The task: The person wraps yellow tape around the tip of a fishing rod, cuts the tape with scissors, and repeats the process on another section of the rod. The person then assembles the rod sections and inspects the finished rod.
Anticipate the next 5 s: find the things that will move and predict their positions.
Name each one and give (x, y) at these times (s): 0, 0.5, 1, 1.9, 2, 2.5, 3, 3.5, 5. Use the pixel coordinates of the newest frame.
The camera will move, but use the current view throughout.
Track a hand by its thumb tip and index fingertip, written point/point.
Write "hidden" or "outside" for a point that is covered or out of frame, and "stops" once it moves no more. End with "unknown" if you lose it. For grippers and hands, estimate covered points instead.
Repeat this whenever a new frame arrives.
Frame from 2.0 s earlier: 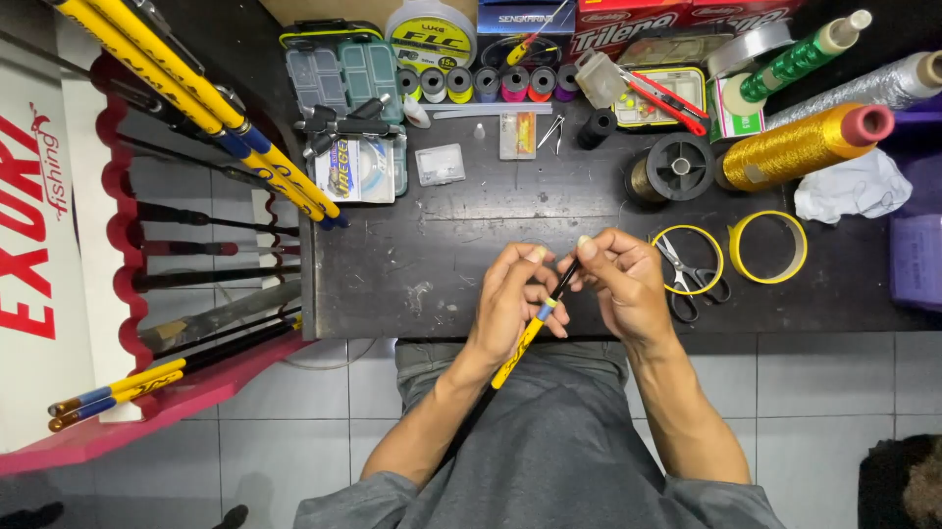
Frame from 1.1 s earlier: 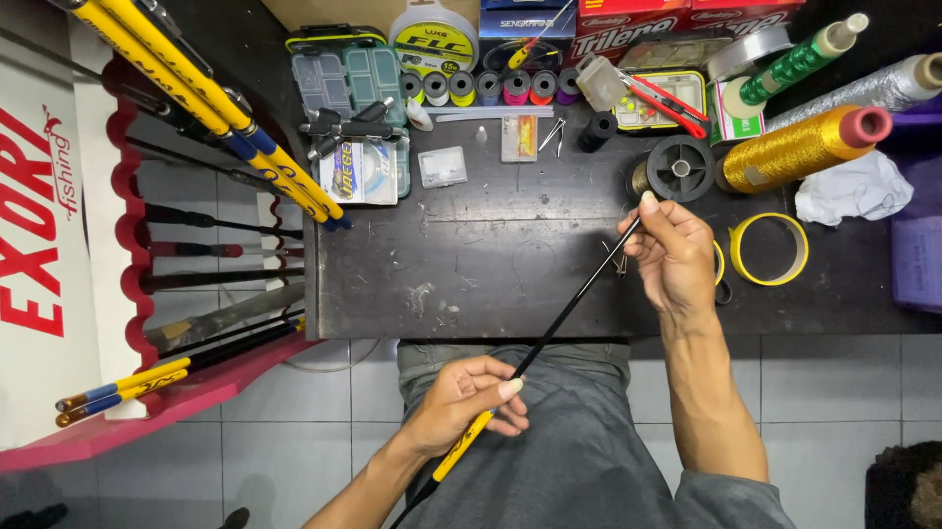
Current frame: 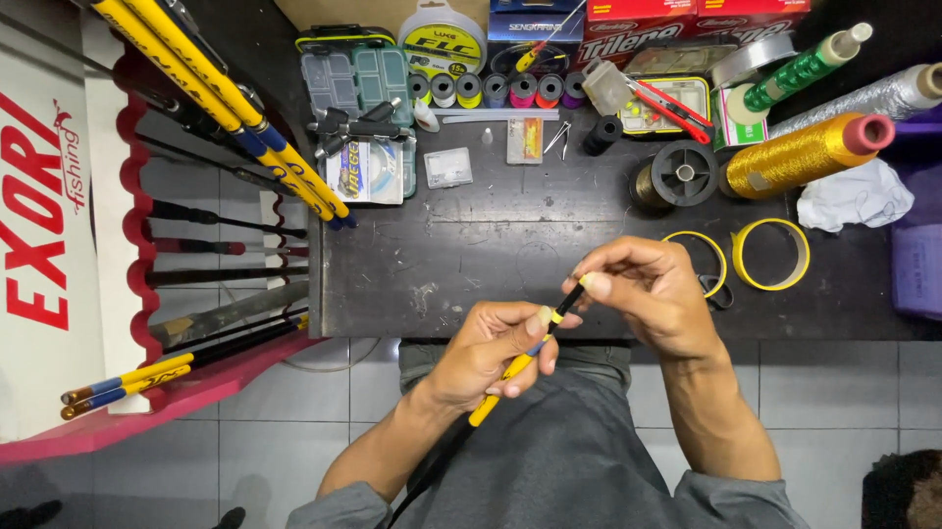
yellow and black telescopic fishing rod: (515, 367) (516, 375) (505, 374) (484, 373) (490, 373) (501, 387) (495, 403) (495, 413) (450, 457)
thin yellow tape roll: (695, 260) (695, 260) (695, 260) (695, 260) (695, 260) (695, 260) (695, 260) (695, 260) (581, 295)
left hand: (545, 317)/(571, 322) (552, 324)/(578, 330) (534, 323)/(548, 322) (510, 326)/(527, 325) (518, 324)/(539, 312) (537, 337)/(570, 320) (543, 316)/(521, 350) (557, 308)/(565, 287) (537, 306)/(540, 271)
right hand: (589, 280)/(580, 271) (576, 314)/(566, 311) (548, 314)/(534, 307) (523, 309)/(518, 298) (542, 297)/(537, 289) (580, 304)/(578, 298) (591, 251)/(586, 254) (629, 265)/(629, 249) (593, 307)/(584, 306)

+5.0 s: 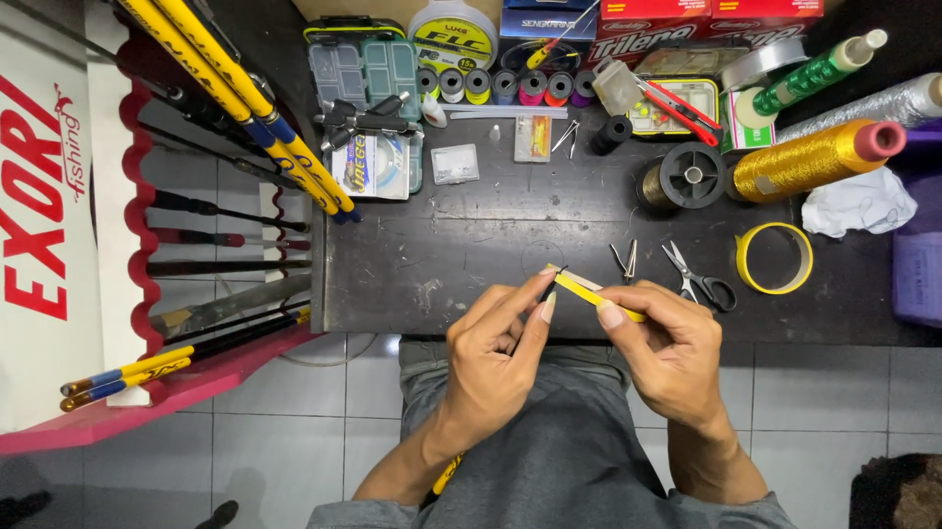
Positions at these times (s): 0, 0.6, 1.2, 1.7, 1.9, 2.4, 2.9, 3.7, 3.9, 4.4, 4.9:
yellow and black telescopic fishing rod: (459, 456) (459, 457) (460, 457) (460, 456) (461, 456) (472, 430) (475, 428) (479, 429) (479, 431) (482, 429) (487, 428)
left hand: (548, 305)/(552, 270) (548, 307)/(552, 273) (548, 306)/(552, 271) (546, 308)/(553, 273) (547, 309)/(555, 274) (538, 307)/(547, 276) (534, 314)/(557, 293) (551, 325)/(561, 311) (553, 327)/(553, 325) (557, 332)/(560, 321) (562, 329)/(572, 324)
right hand: (604, 307)/(594, 306) (603, 309)/(593, 305) (606, 309)/(596, 305) (603, 308)/(593, 304) (602, 306)/(593, 303) (604, 297)/(605, 307) (601, 299)/(611, 329) (593, 311)/(602, 339) (592, 310)/(601, 338) (593, 310)/(602, 338) (594, 307)/(582, 283)

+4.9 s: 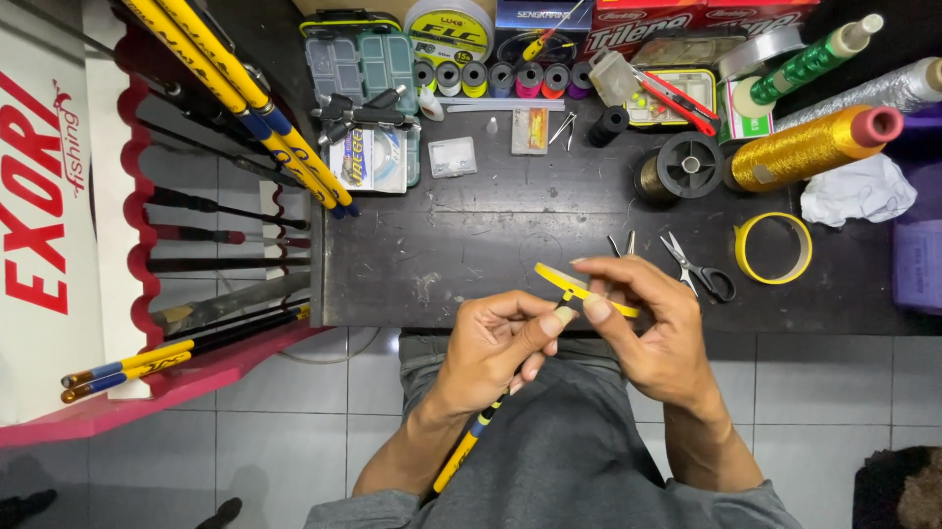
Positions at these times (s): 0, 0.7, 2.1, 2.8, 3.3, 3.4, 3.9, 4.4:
yellow and black telescopic fishing rod: (483, 419) (493, 403) (508, 394) (472, 449) (472, 447) (472, 448) (504, 423) (482, 429)
thin yellow tape roll: (584, 289) (579, 267) (642, 208) (572, 329) (574, 328) (575, 327) (581, 282) (566, 285)
left hand: (557, 319)/(567, 315) (527, 365)/(526, 380) (541, 351)/(577, 350) (555, 366)/(601, 364) (557, 362)/(602, 362) (558, 361)/(603, 364) (557, 356)/(573, 367) (578, 316)/(567, 347)
right hand: (589, 296)/(576, 273) (601, 247)/(586, 253) (698, 175)/(683, 181) (591, 342)/(580, 336) (592, 337)/(582, 337) (591, 339)/(580, 335) (625, 288)/(613, 293) (607, 266)/(590, 274)

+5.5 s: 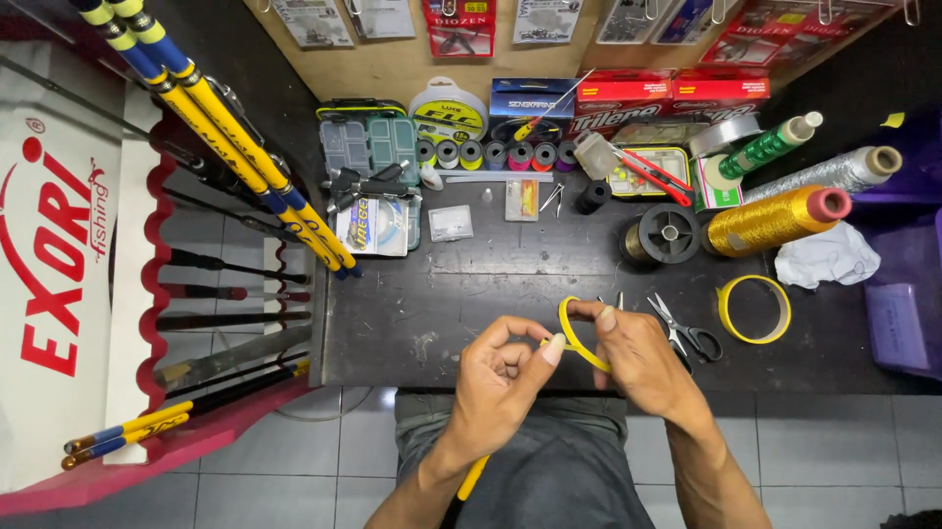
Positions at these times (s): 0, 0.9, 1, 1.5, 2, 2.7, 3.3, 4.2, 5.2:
yellow and black telescopic fishing rod: (478, 467) (472, 475) (472, 477) (477, 489) (482, 487) (483, 464) (477, 440) (488, 438) (506, 428)
thin yellow tape roll: (586, 334) (530, 358) (526, 351) (558, 374) (579, 383) (578, 352) (571, 317) (661, 315) (656, 317)
black-handled scissors: (680, 332) (678, 337) (679, 337) (694, 351) (654, 368) (627, 330) (678, 333) stops
left hand: (557, 348)/(554, 344) (549, 355)/(549, 364) (550, 356)/(550, 366) (564, 369)/(563, 369) (571, 370)/(568, 364) (571, 353)/(562, 352) (559, 328)/(559, 328) (511, 326)/(536, 299) (538, 318)/(552, 305)
right hand: (602, 312)/(565, 311) (685, 363)/(695, 325) (685, 362)/(694, 325) (714, 393)/(701, 329) (695, 377)/(645, 327) (677, 345)/(645, 313) (682, 359)/(691, 319) (650, 347)/(649, 337) (565, 316)/(559, 321)

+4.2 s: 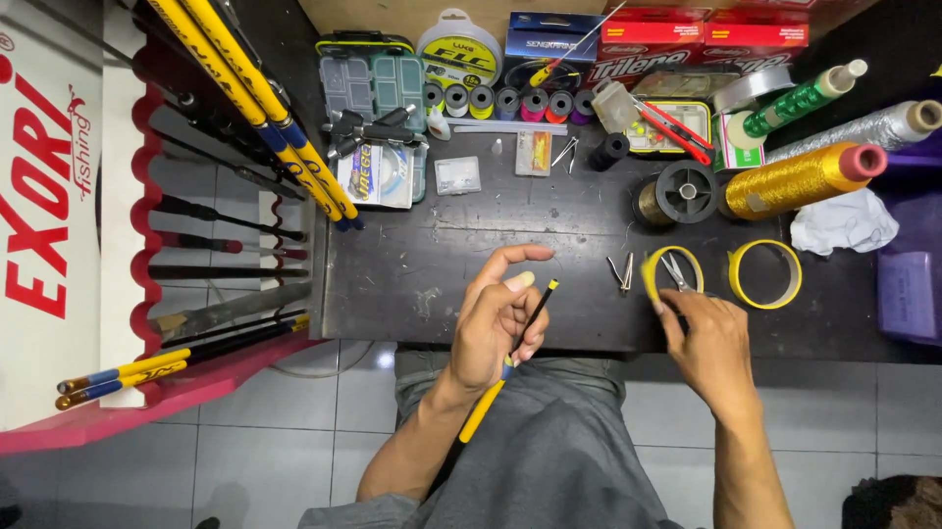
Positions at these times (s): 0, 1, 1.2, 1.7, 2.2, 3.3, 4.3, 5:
yellow and black telescopic fishing rod: (495, 391) (512, 382) (510, 380) (505, 385) (511, 378) (504, 391) (474, 415) (502, 394)
left hand: (523, 278)/(548, 252) (550, 272)/(564, 260) (562, 274)/(573, 290) (541, 336)/(549, 353) (546, 335)/(566, 307) (545, 329)/(570, 302) (504, 360)/(516, 337) (544, 347)/(572, 312)
right hand: (658, 308)/(658, 299) (578, 271)/(570, 277) (588, 259)/(582, 270) (608, 237)/(601, 251) (621, 231)/(606, 239) (578, 296)/(572, 296) (518, 333)/(510, 326) (603, 288)/(598, 284)

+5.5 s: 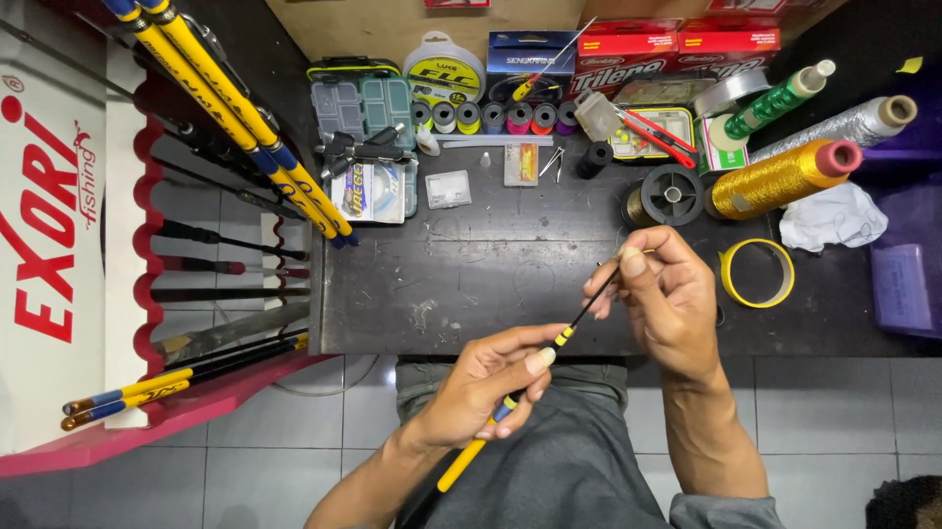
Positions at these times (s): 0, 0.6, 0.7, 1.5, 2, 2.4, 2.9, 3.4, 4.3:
yellow and black telescopic fishing rod: (503, 410) (488, 434) (487, 438) (473, 433) (468, 447) (458, 468) (458, 470) (460, 467) (477, 443)
thin yellow tape roll: (662, 273) (662, 273) (662, 273) (661, 277) (623, 305) (590, 305) (587, 306) (589, 307) (597, 309)
left hand: (539, 361)/(567, 332) (573, 325)/(553, 304) (560, 319)/(556, 300) (536, 311)/(542, 297) (539, 313)/(544, 289) (545, 321)/(543, 288) (548, 327)/(546, 293) (541, 326)/(548, 296) (554, 347)/(556, 323)
right hand: (633, 253)/(624, 251) (586, 273)/(581, 271) (589, 274)/(582, 268) (640, 307)/(650, 304) (643, 323)/(631, 321) (619, 333)/(602, 326) (614, 339)/(597, 328) (610, 338)/(594, 327) (593, 325)/(599, 345)

